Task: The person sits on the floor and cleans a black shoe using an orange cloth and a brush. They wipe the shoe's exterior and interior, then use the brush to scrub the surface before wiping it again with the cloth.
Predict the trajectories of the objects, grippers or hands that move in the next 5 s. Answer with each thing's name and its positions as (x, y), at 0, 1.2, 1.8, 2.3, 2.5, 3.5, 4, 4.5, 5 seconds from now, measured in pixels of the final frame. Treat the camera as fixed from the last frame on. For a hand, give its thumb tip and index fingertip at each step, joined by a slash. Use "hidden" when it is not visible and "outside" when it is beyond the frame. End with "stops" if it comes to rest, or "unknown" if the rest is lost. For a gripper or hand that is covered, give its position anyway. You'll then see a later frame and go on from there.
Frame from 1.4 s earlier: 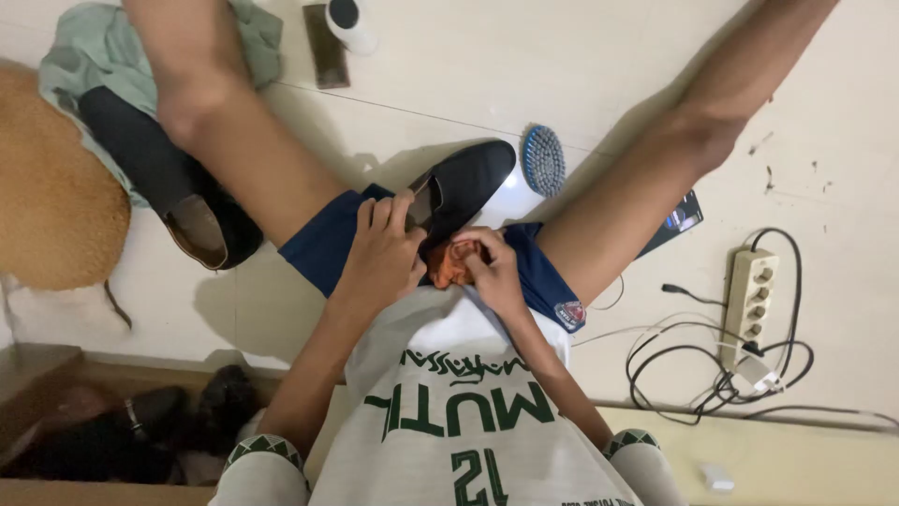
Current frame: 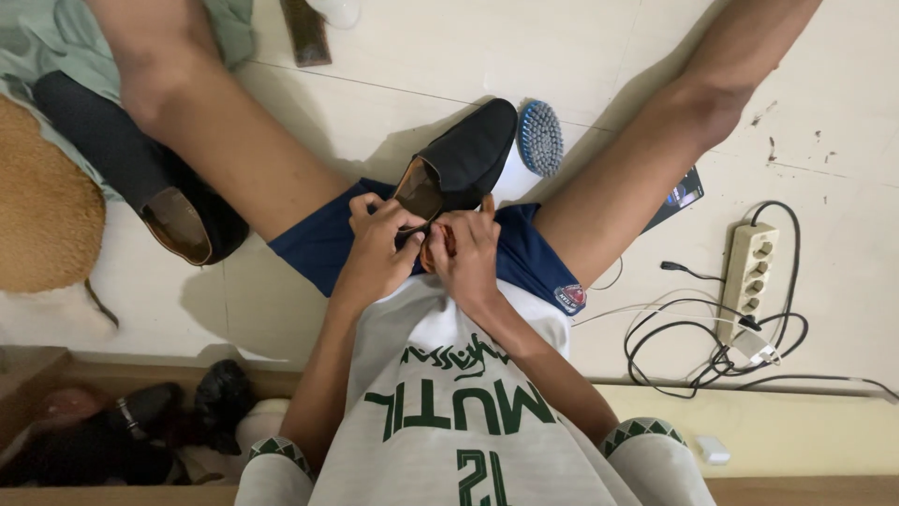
black slip-on shoe: (452, 164) (450, 164) (447, 162) (444, 160) (444, 159) (433, 159) stops
orange cloth: (441, 246) (436, 249) (431, 251) (431, 246) (425, 248) (442, 248) (425, 263) (433, 254) (432, 247)
left hand: (421, 236)/(423, 229) (417, 239)/(420, 233) (414, 240)/(421, 232) (412, 239)/(418, 231) (409, 237)/(416, 228) (401, 224)/(403, 211) (402, 234)/(400, 210) (410, 233)/(409, 213) (413, 239)/(414, 224)
right hand: (433, 224)/(437, 223) (424, 233)/(426, 234) (422, 231)/(424, 234) (427, 220)/(429, 223) (416, 230)/(418, 232) (468, 215)/(465, 216) (411, 248)/(413, 214) (434, 262)/(450, 220) (433, 240)/(423, 217)

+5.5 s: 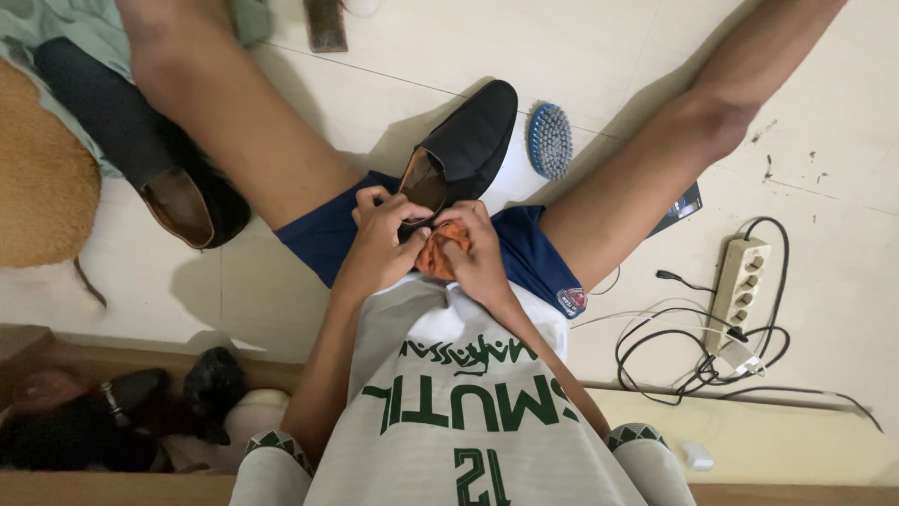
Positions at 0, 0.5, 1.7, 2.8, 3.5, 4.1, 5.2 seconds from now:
orange cloth: (444, 249) (441, 251) (442, 250) (455, 227) (454, 230) (449, 238) (467, 231)
right hand: (449, 243)/(436, 220) (446, 243)/(433, 222) (442, 245)/(431, 214) (450, 212)/(453, 205) (455, 218)/(449, 207) (448, 227)/(443, 218) (476, 214)/(480, 202)

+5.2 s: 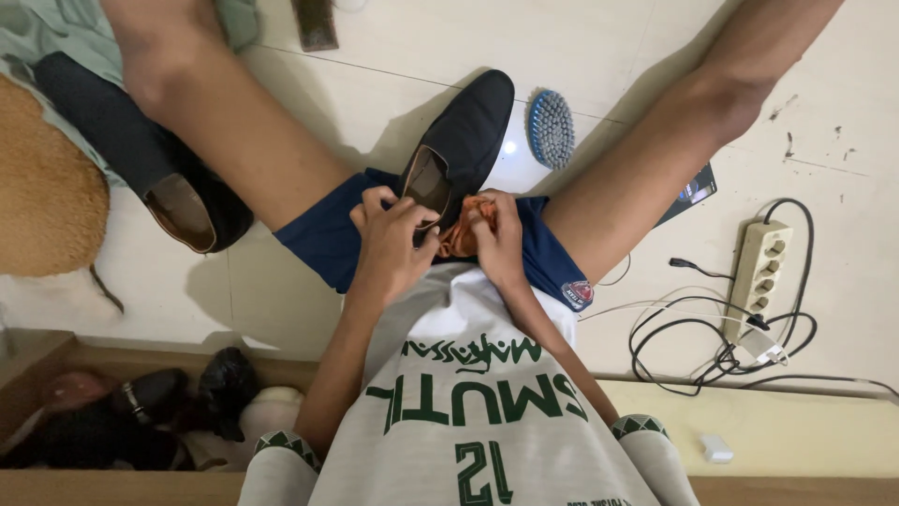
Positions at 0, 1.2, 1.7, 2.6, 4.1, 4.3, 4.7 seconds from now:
right hand: (473, 210)/(477, 198) (457, 212)/(470, 207) (457, 211)/(471, 207) (473, 213)/(474, 198) (456, 233)/(451, 229) stops

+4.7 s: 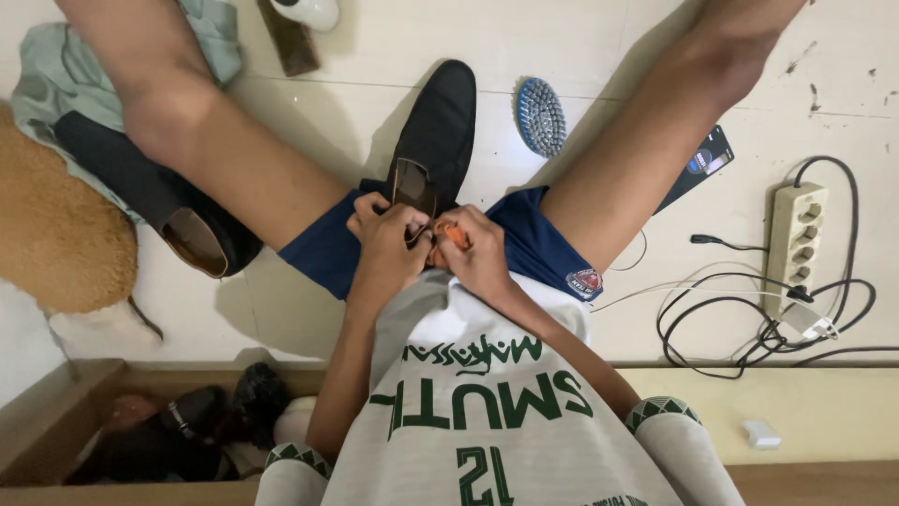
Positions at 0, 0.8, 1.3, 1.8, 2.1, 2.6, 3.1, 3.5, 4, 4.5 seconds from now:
orange cloth: (448, 240) (440, 244) (444, 239) (484, 223) (457, 259) (448, 258) (437, 245) stops
right hand: (441, 229)/(436, 228) (437, 229)/(432, 229) (441, 216)/(440, 226) (523, 170)/(509, 186) (443, 245)/(445, 217) (427, 254)/(425, 243) (432, 219)/(422, 211) (425, 218)/(426, 215) (417, 220)/(425, 218) (418, 219)/(426, 217)

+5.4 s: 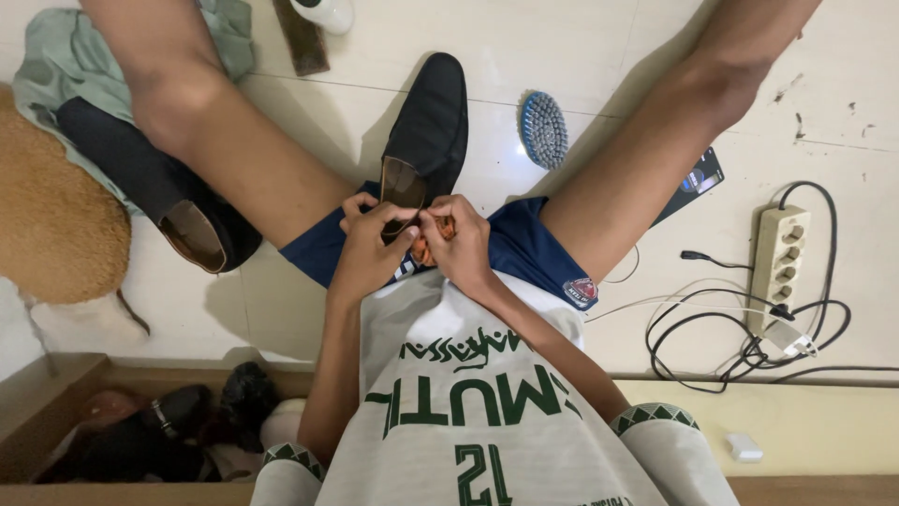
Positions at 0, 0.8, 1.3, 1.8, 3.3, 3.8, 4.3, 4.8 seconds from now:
black slip-on shoe: (424, 138) (441, 107) (440, 70) (437, 66) (424, 68) stops
orange cloth: (431, 240) (464, 218) (481, 188) (482, 178) (468, 175) (470, 172) (466, 187) hidden
left hand: (416, 233)/(417, 218) (452, 207)/(450, 194) (470, 158)/(469, 149) (472, 163)/(468, 147) (464, 164)/(466, 152) (462, 166)/(466, 151) (459, 170)/(463, 155) (451, 176)/(458, 151)
right hand: (424, 213)/(433, 214) (460, 195)/(459, 188) (487, 163)/(485, 160) (478, 155)/(479, 151) (464, 158)/(467, 157) (464, 153)/(470, 156) (464, 167)/(469, 165) (466, 156)/(469, 155)

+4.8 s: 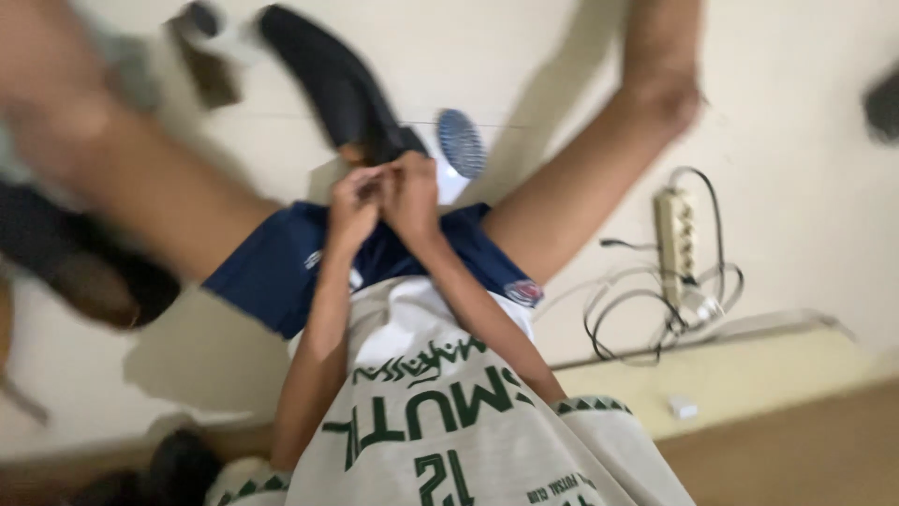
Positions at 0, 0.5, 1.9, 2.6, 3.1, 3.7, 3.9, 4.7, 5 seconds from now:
left hand: (379, 195)/(383, 171) (382, 187)/(380, 173) (388, 187)/(386, 172) (384, 184)/(383, 171) (386, 185)/(385, 173) (384, 183)/(381, 171) (385, 184)/(384, 171) (369, 177)/(364, 178) (366, 179)/(363, 179)

